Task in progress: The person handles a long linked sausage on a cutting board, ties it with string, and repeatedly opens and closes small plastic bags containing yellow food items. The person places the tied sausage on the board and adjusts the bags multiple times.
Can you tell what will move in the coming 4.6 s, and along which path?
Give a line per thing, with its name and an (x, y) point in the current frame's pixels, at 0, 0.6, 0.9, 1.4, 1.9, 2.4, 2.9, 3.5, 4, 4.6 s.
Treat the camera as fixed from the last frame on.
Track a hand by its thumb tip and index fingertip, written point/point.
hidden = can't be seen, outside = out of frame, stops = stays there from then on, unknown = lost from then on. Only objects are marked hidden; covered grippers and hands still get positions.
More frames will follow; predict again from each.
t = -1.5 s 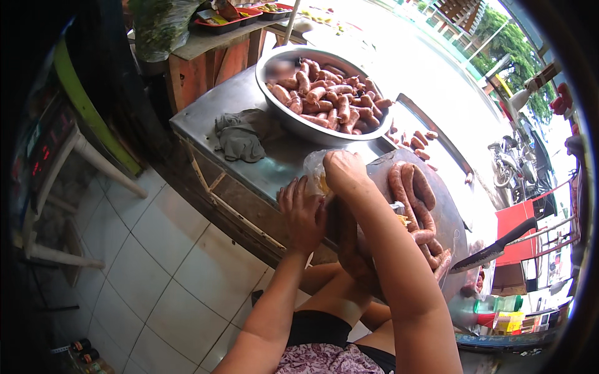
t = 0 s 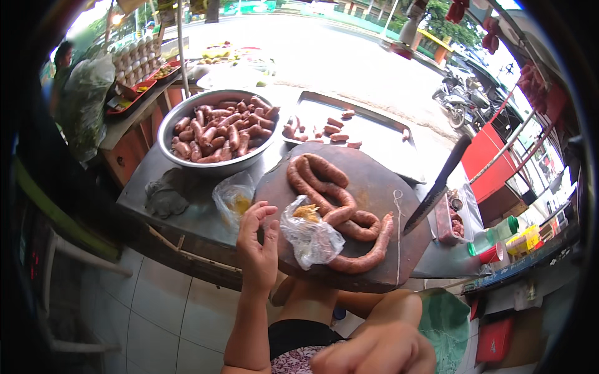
crumpled plastic bag holding a fried snack: (311, 234) (314, 237) (314, 238) (307, 245) (306, 251) (313, 250) (323, 242) stops
golden fried snack, main portion: (306, 213) (304, 209) (304, 211) (307, 222) (309, 220) (311, 219) (313, 217) (319, 207) (316, 204) (320, 199)
left hand: (268, 221)/(267, 211) (300, 237)/(294, 194) (301, 236)/(293, 194) (300, 240)/(292, 197) (303, 234)/(295, 195) (304, 234)/(296, 194) (304, 233)/(299, 196) (317, 234)/(294, 193) (310, 223)/(296, 190) (307, 218)/(292, 190)
right hand: outside (318, 207)/(310, 198) (314, 217)/(304, 205) (320, 226)/(317, 215) (310, 234)/(308, 225) (314, 229)/(314, 224) (321, 210)/(320, 207) (327, 196)/(324, 197) (324, 194)/(316, 194) (331, 190)/(323, 190)

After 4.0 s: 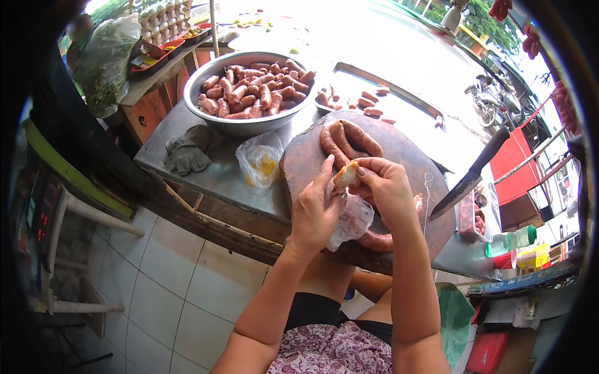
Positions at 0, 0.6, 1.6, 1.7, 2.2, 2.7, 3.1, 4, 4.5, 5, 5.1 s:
small clear plastic bag of yellow sauce: (260, 160) (260, 160) (260, 160) (260, 160) (260, 160) (260, 160) (260, 160) (260, 160) (251, 159) stops
crumpled plastic bag holding a fried snack: (351, 217) (350, 217) (332, 216) (331, 216) (322, 220) (319, 224) (334, 215) (338, 222) stops
golden fried snack, main portion: (347, 176) (352, 171) (332, 194) (332, 197) (322, 199) (312, 200) (341, 206) stops
torn piece of golden fried snack: hidden hidden hidden hidden hidden hidden (330, 172) (314, 157) hidden hidden hidden
left hand: (339, 195)/(328, 159) (336, 189)/(323, 158) (320, 203)/(319, 187) (316, 204)/(317, 190) (299, 211)/(311, 204) (311, 221)/(306, 211) (314, 221)/(306, 210) (267, 185)/(262, 166) (263, 183)/(257, 170) (261, 185)/(250, 165) (260, 185)/(246, 164)
right hand: (357, 166)/(349, 165) (365, 163)/(357, 162) (346, 202)/(339, 196) (349, 206)/(340, 200) (328, 201)/(327, 198) (321, 210)/(321, 205) (334, 174)/(332, 169) (329, 150)/(320, 143) (272, 169)/(275, 163) (268, 170)/(270, 166) (268, 169)/(271, 166)

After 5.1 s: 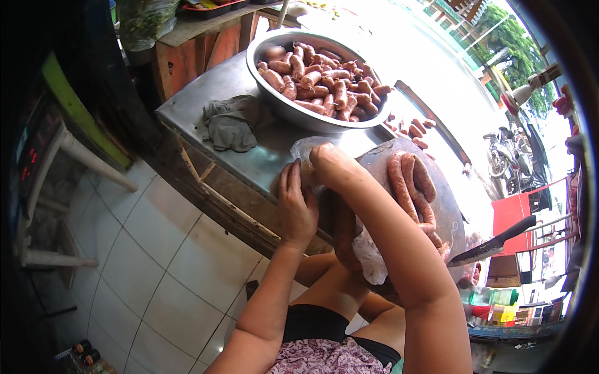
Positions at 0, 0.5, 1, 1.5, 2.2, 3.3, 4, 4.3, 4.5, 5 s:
small clear plastic bag of yellow sauce: (304, 155) (313, 163) (317, 164) (318, 162) (318, 163) (324, 164) stops
torn piece of golden fried snack: hidden (320, 173) (322, 171) (326, 164) (333, 148) hidden hidden hidden hidden (462, 248)
left hand: (307, 188)/(299, 161) (310, 191)/(302, 160) (312, 189)/(296, 157) (307, 185)/(294, 156) (295, 182)/(282, 158) (291, 180)/(278, 158) (283, 174)/(271, 154) (282, 173)/(270, 154) (281, 173)/(268, 154) (304, 177)/(289, 150)
right hand: (315, 171)/(318, 168) (325, 162)/(328, 156) (328, 161)/(325, 154) (340, 158)/(334, 154) (344, 149)/(341, 139) (473, 366)/(457, 364) outside outside (501, 370)/(488, 365) (468, 261)/(469, 246)

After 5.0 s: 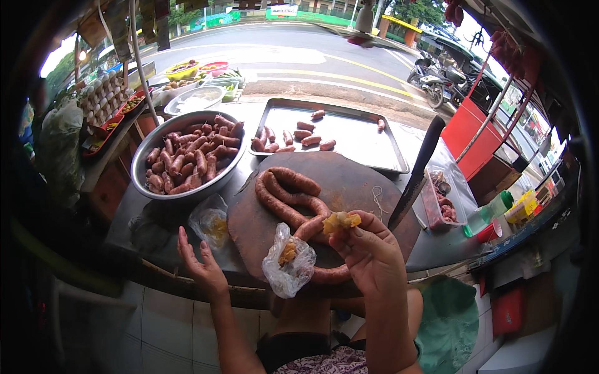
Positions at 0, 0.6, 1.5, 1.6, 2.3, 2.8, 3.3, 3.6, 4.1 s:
torn piece of golden fried snack: (341, 223) (326, 246) (358, 278) (362, 274) (360, 273) (358, 271) (363, 268) stops
left hand: (201, 242)/(182, 229) (245, 211)/(251, 196) (249, 216)/(255, 202) (252, 214)/(258, 201) (257, 213)/(259, 202) stops
right hand: (358, 230)/(351, 215) (335, 250)/(336, 235) (363, 269)/(357, 266) (369, 265)/(363, 262) (369, 265)/(363, 260) (368, 262)/(361, 258) (373, 257)/(365, 255) stops

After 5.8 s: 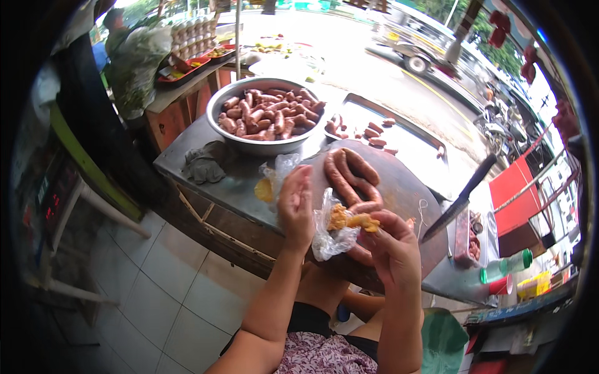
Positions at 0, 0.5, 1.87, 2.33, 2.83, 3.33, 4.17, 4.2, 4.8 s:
torn piece of golden fried snack: (362, 222) (286, 156) (277, 178) (274, 167) (294, 150) hidden hidden hidden hidden
left hand: (307, 182)/(308, 169) (284, 194)/(287, 183) (267, 198)/(261, 184) (264, 198)/(263, 191) (265, 198)/(265, 191) (259, 199)/(259, 192) (317, 204)/(319, 187) (326, 207)/(327, 187) (329, 218)/(323, 173)
right hand: (376, 230)/(374, 215) (292, 155)/(289, 147) (281, 172)/(281, 168) (280, 161)/(280, 161) (304, 148)/(303, 146) (349, 373)/(331, 366) (406, 240)/(404, 229) (397, 238)/(397, 226) (402, 241)/(405, 232)

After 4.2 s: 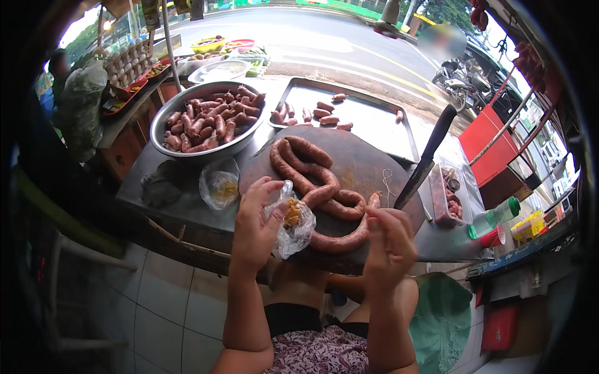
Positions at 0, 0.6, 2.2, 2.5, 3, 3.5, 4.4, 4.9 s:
left hand: (278, 203)/(275, 183) (285, 213)/(267, 169) (262, 189)/(261, 176) (266, 187)/(263, 173) (264, 186)/(261, 173) (274, 185)/(268, 172) (264, 183)/(267, 171) (282, 182)/(276, 170)
right hand: (357, 221)/(354, 208) (368, 220)/(369, 210) (376, 234)/(378, 226) unknown

